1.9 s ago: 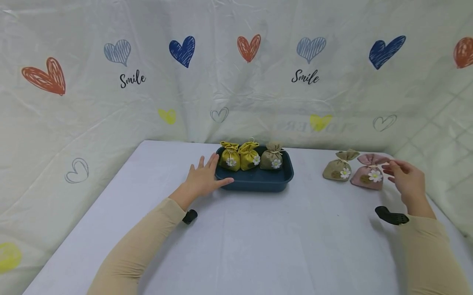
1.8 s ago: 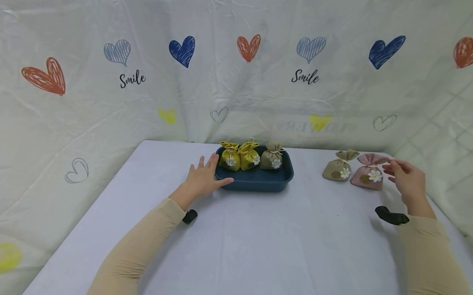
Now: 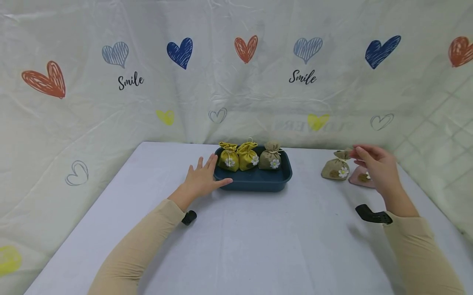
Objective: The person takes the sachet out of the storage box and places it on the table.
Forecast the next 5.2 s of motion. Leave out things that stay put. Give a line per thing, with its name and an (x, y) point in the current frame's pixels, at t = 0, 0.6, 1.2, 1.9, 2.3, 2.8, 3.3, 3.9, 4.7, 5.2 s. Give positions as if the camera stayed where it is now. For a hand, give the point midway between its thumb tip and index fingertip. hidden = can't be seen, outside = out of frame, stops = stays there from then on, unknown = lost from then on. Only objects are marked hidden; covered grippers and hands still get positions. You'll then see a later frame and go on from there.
right hand: (362, 148) (342, 148) (321, 150) (297, 156) (282, 161) (268, 162) (264, 158) (264, 150) (262, 147) (261, 147)

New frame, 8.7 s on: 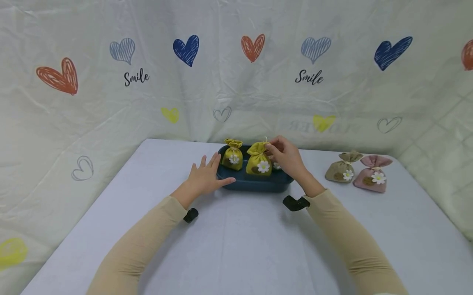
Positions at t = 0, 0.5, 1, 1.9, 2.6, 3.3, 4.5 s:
yellow sachet with white flower: (259, 161) (262, 160) (272, 162) (288, 164) (308, 167) (327, 167) (355, 171)
right hand: (273, 146) (277, 146) (288, 146) (307, 147) (328, 150) (348, 152) (378, 156)

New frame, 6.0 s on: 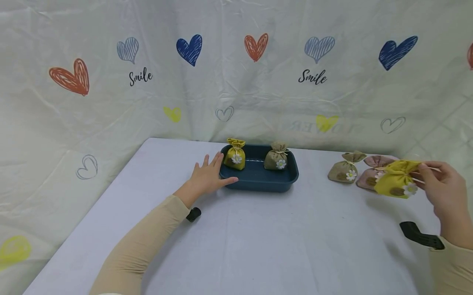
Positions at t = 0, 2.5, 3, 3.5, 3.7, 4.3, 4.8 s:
yellow sachet with white flower: (397, 180) (416, 189) stops
right hand: (428, 163) (452, 174) unknown

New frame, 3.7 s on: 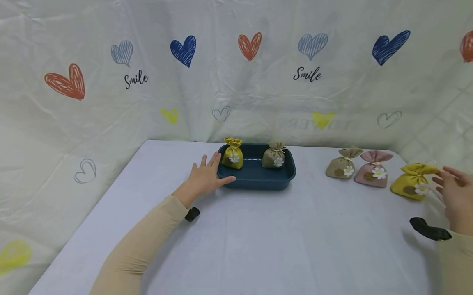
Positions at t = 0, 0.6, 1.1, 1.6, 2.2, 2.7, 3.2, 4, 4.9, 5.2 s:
right hand: (458, 170) (465, 166) (454, 155) (430, 148) (392, 148) (353, 148) (323, 149) (293, 148) (269, 150) (266, 152)

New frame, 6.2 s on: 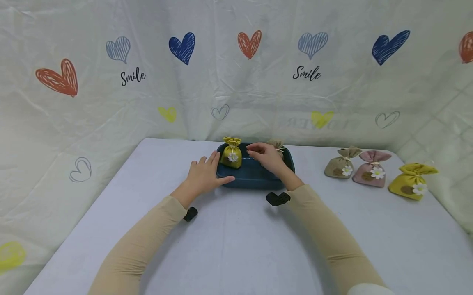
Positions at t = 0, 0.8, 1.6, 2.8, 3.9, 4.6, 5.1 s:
yellow sachet with white flower: (231, 154) (231, 154) (232, 154) (233, 155) (237, 151) (244, 151) (250, 155)
right hand: (253, 150) (247, 147) (243, 144) (247, 142) (252, 137) (258, 137) (265, 141)

